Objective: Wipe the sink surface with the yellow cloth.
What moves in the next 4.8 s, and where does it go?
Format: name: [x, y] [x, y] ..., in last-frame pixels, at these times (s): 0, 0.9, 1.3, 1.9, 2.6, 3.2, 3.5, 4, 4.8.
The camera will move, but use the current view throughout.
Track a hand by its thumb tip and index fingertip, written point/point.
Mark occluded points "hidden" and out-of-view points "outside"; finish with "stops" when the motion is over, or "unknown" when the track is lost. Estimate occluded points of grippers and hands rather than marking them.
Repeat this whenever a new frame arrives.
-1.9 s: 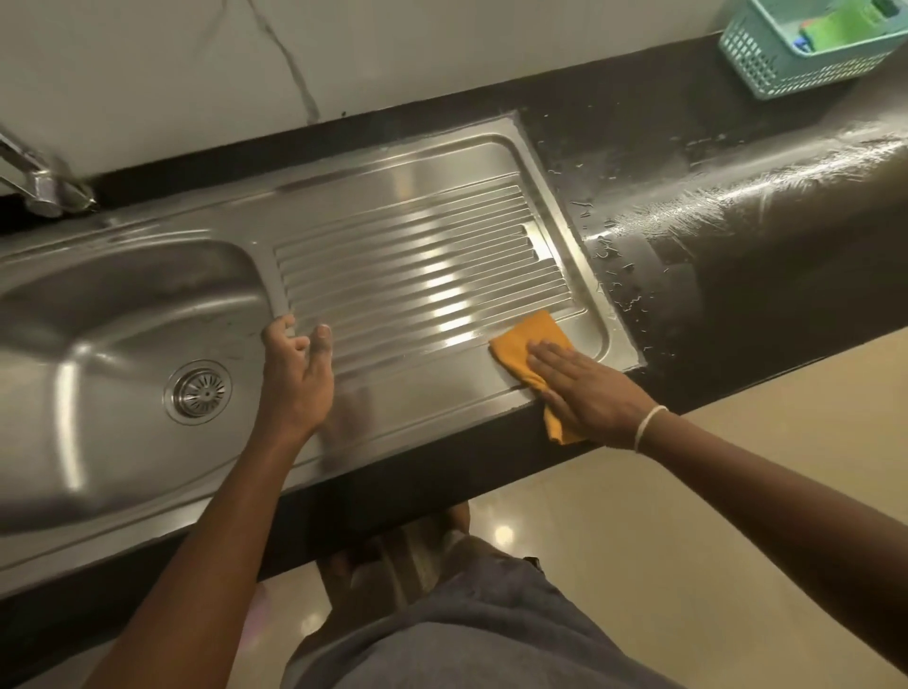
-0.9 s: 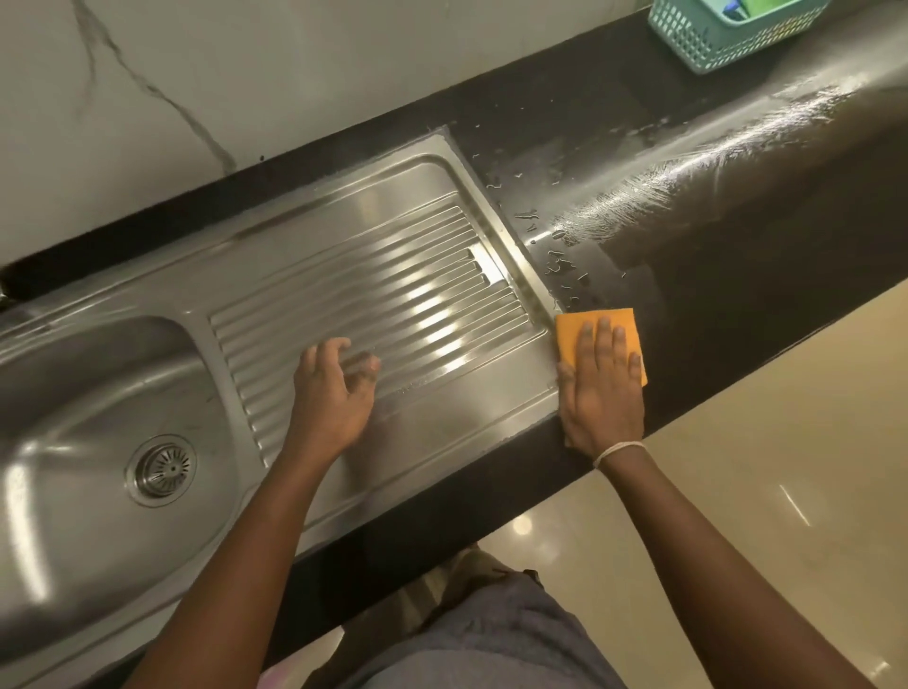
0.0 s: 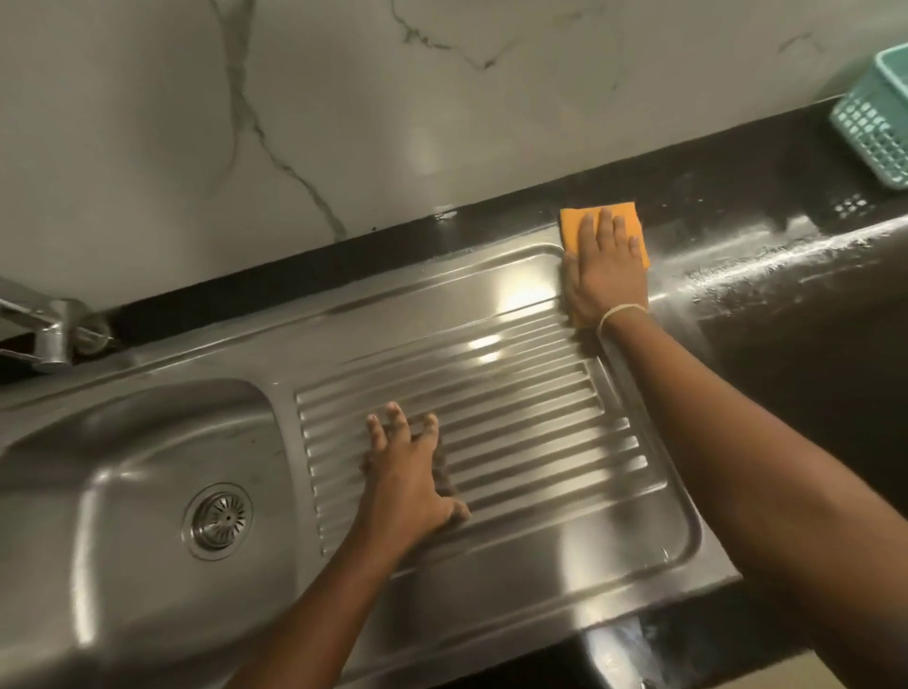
yellow cloth: [603, 234] [419, 248] [241, 294] [112, 402] [240, 583] [641, 600] [701, 574] [559, 630] outside
left hand: [471, 504]/[429, 404] [417, 493]/[408, 429] [170, 559]/[155, 496] [133, 633]/[102, 579] [176, 576]/[214, 547] [628, 653]/[578, 548] [622, 641]/[567, 539] [308, 599]/[291, 571] outside
right hand: [571, 252]/[592, 224] [391, 234]/[420, 213] [212, 301]/[230, 276] [84, 378]/[99, 378] [198, 617]/[208, 540] [655, 599]/[641, 536] [730, 569]/[735, 504] [515, 659]/[523, 581] outside

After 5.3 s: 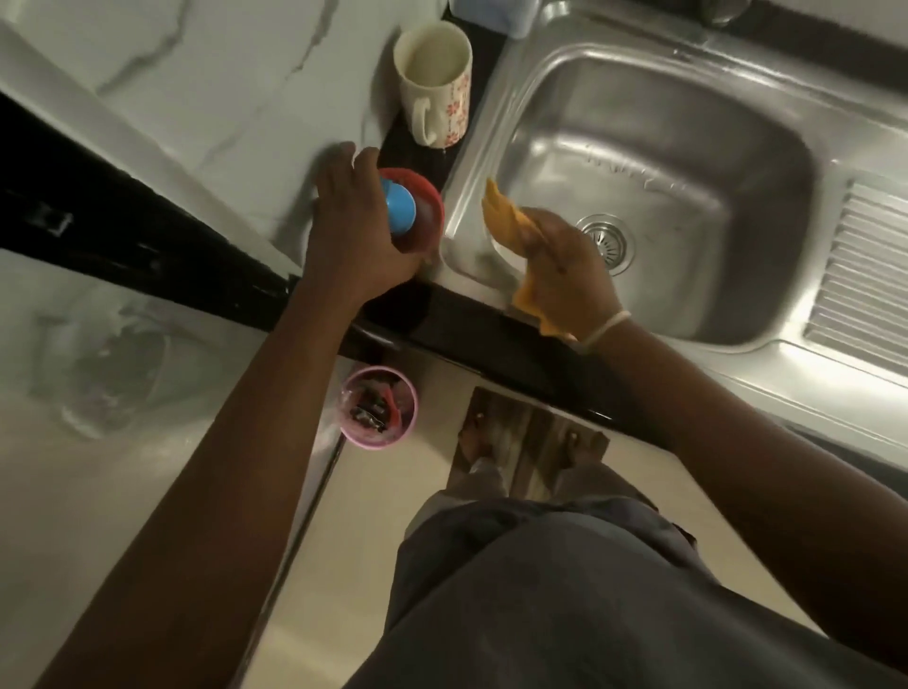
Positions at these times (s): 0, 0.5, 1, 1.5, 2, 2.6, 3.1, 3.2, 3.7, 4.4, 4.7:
yellow cloth: [518, 249] [473, 332] [430, 284] [435, 210] [558, 196] [477, 169] [444, 178] [437, 166] [451, 164] [563, 119] [564, 111]
red tub with blue brush: [397, 216] [409, 215] [381, 188] [386, 226] [396, 223] stops
cream mug with red flowers: [434, 82] [434, 82] [434, 82] [434, 82] [434, 82] [447, 98] [457, 34] [452, 40] [437, 28] [444, 102] [446, 97]
left hand: [429, 254]/[375, 153] [424, 268]/[402, 156] [416, 249]/[375, 96] [428, 272]/[374, 150] [437, 264]/[387, 159] [455, 132]/[458, 14] [466, 57]/outside [461, 60]/outside [445, 46]/outside [444, 123]/[452, 35] [470, 105]/[463, 25]
right hand: [527, 229]/[509, 217] [482, 375]/[445, 344] [376, 293]/[359, 258] [423, 254]/[393, 196] [570, 217]/[547, 148] [507, 211]/[480, 166] [452, 227]/[420, 178] [435, 206]/[404, 157] [435, 126]/[419, 87] [562, 160]/[562, 75] [565, 152]/[565, 64]

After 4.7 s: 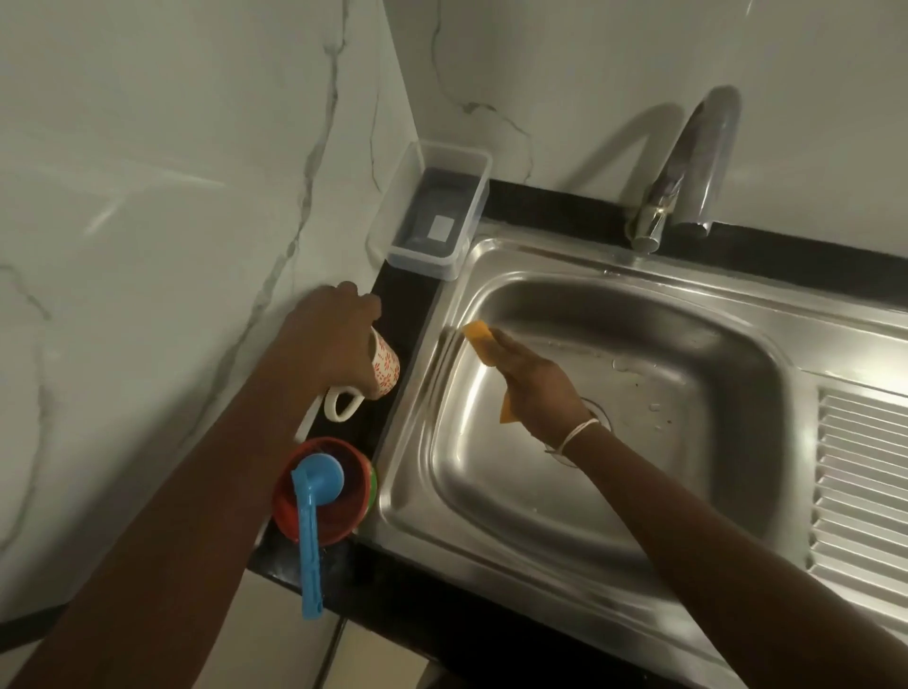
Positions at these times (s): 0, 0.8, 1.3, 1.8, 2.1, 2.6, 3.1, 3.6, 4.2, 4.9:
yellow cloth: [490, 355] [408, 288] [416, 265] [466, 231] [496, 196] [556, 219] [562, 250] [567, 254] [574, 259] [505, 219]
cream mug with red flowers: [369, 364] [359, 342] stops
clear plastic container: [433, 209] [435, 188] [422, 147] [412, 177] [422, 182] [428, 207] [432, 217] [430, 216] [430, 224] [429, 208]
left hand: [382, 386]/[376, 310] [403, 229]/[412, 222] [393, 189]/[399, 189] [371, 217]/[375, 216] [390, 218]/[390, 221] [396, 242]/[392, 236] [407, 249]/[401, 237] [402, 256]/[396, 242] [409, 283]/[404, 264] [460, 250]/[448, 239]
right hand: [500, 382]/[479, 324] [401, 321]/[372, 286] [405, 255]/[397, 248] [440, 213]/[443, 186] [499, 219]/[484, 176] [568, 213]/[567, 200] [562, 193]/[575, 225] [564, 218]/[577, 241] [559, 264]/[573, 250] [510, 247]/[509, 204]

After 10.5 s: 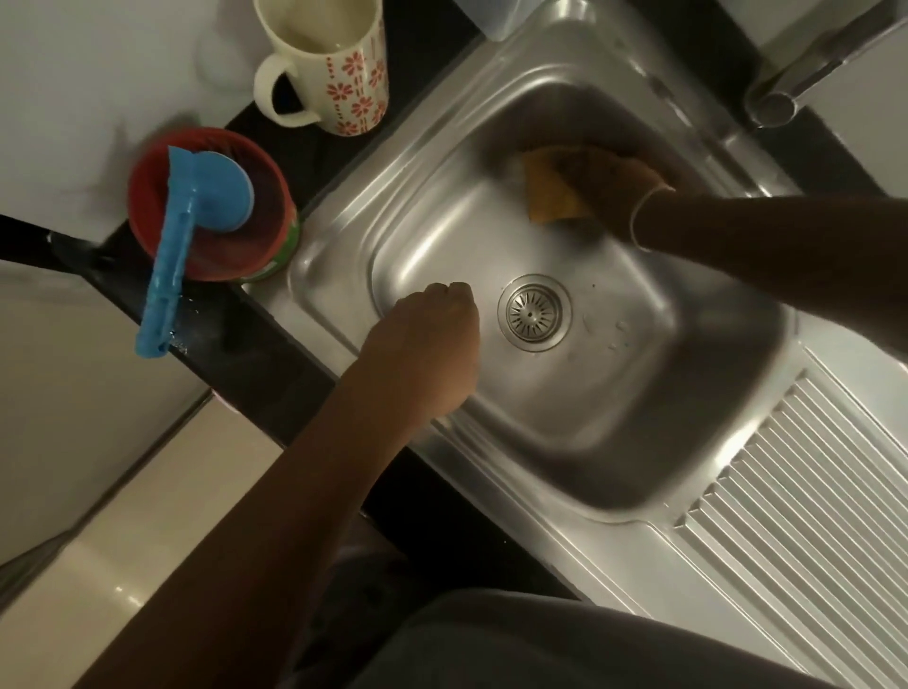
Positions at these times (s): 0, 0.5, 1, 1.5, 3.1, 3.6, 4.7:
yellow cloth: hidden hidden [596, 393] [620, 371] [496, 350] [601, 257] [582, 329]
left hand: [451, 333]/[460, 318] [443, 377]/[457, 359] [461, 407]/[480, 384] [505, 379]/[520, 351] [443, 202]/[465, 177] [447, 209]/[465, 190] [445, 209]/[469, 191]

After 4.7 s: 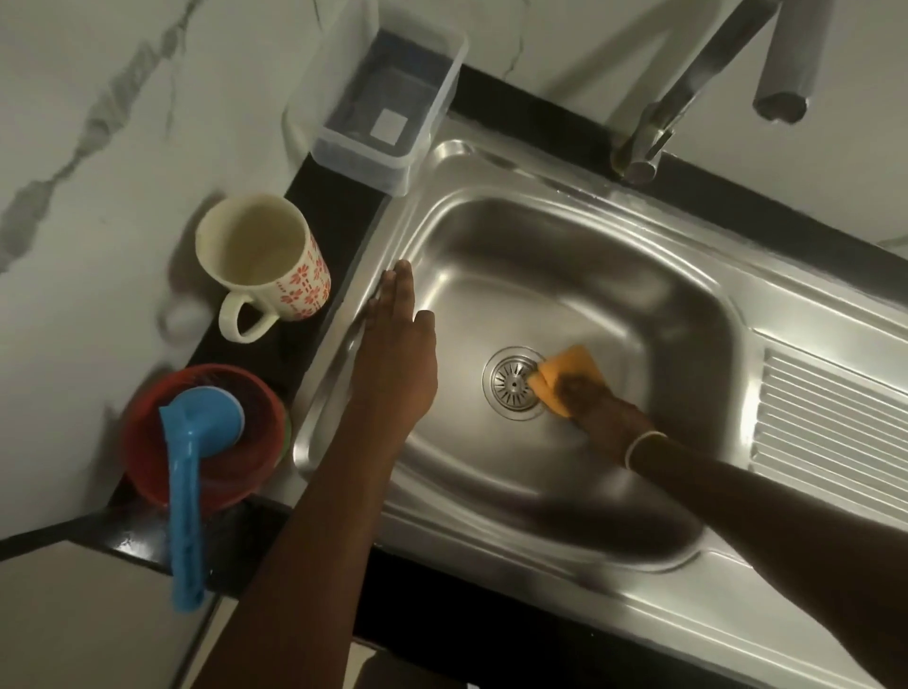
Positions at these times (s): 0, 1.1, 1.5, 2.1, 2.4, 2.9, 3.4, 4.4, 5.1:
yellow cloth: [565, 379] [507, 317] [526, 390] [560, 518] [426, 452] [509, 374] [695, 413] [881, 533] [871, 487]
left hand: [409, 342]/[424, 317] [412, 346]/[427, 316] [407, 348]/[430, 323] [407, 351]/[431, 326] [412, 349]/[435, 328] [493, 344]/[447, 312] [703, 411]/[658, 346] outside/[831, 396] outside/[818, 379]
right hand: [550, 404]/[546, 385] [513, 310]/[504, 318] unknown

